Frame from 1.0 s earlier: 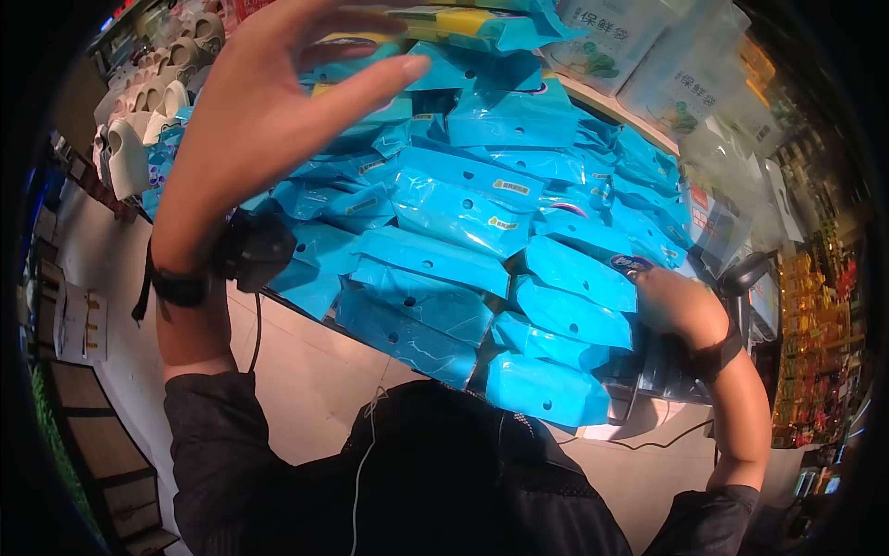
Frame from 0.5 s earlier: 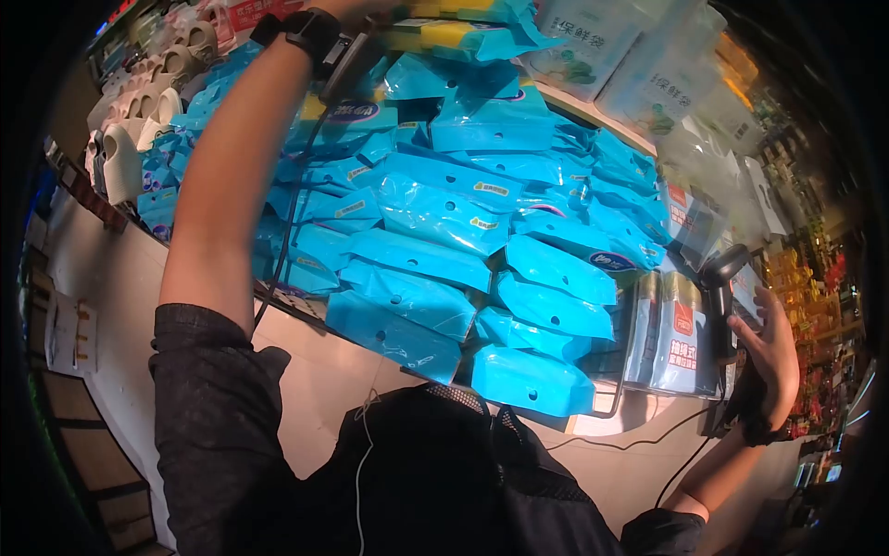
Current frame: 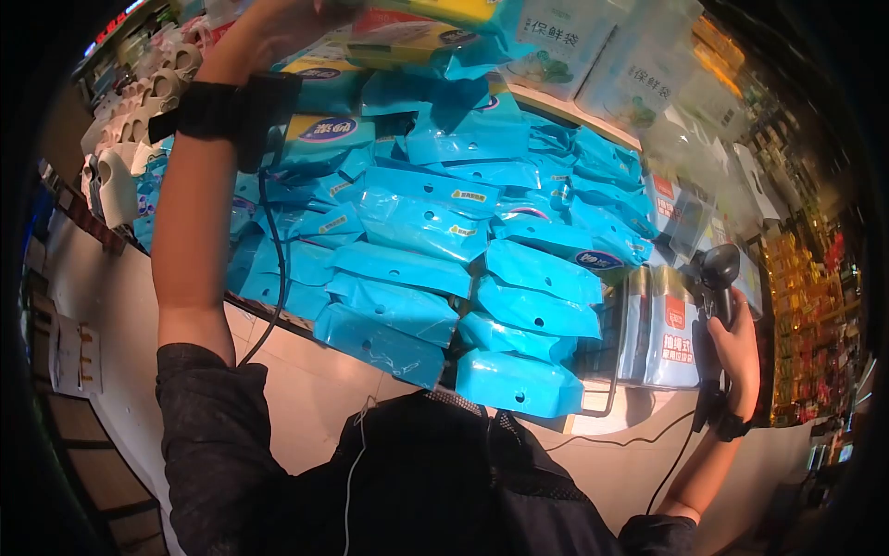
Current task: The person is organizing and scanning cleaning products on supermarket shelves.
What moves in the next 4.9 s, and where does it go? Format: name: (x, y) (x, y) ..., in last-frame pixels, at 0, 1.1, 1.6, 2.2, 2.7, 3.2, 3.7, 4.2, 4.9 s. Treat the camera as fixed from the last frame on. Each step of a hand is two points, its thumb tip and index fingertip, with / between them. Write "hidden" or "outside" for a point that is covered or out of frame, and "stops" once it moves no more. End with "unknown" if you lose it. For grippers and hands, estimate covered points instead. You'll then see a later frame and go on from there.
black handheld barcode scanner: (717, 285) (679, 414) (759, 418) (763, 435) (759, 429) (756, 427) (759, 413) stops
yellow and green sponge pack: (438, 8) (475, 249) (659, 331) (614, 322) (590, 296) (596, 304) (596, 304) (596, 304) hidden
yellow and green sponge pack: (431, 49) hidden hidden hidden hidden hidden hidden hidden (683, 302)
left hand: outside (513, 339)/(489, 273) (622, 384)/(667, 375) (588, 383)/(631, 343) (575, 333)/(628, 304) (575, 268)/(666, 239) (607, 258)/(654, 238) (540, 83)/outside (641, 350)/(682, 364)
right hand: (717, 322)/(731, 288) (673, 472)/(646, 412) (743, 455)/(740, 405) (748, 464)/(752, 415) (742, 458)/(741, 412) (738, 457)/(738, 411) (745, 442)/(742, 406) (741, 440)/(740, 402) (739, 441)/(731, 404)

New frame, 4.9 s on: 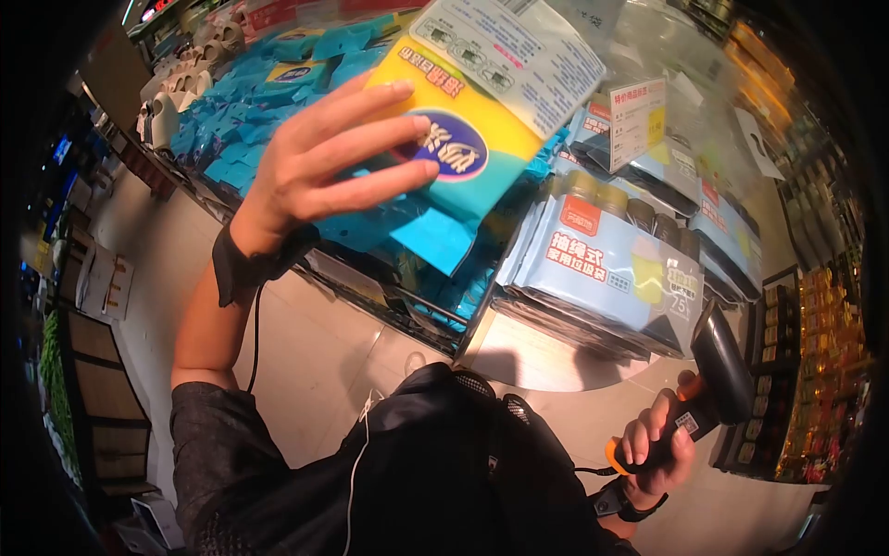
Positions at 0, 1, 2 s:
yellow and green sponge pack: (465, 118) (463, 167) (467, 236)
left hand: (398, 158)/(428, 159) (406, 164)/(436, 104) (472, 184)/(518, 158)

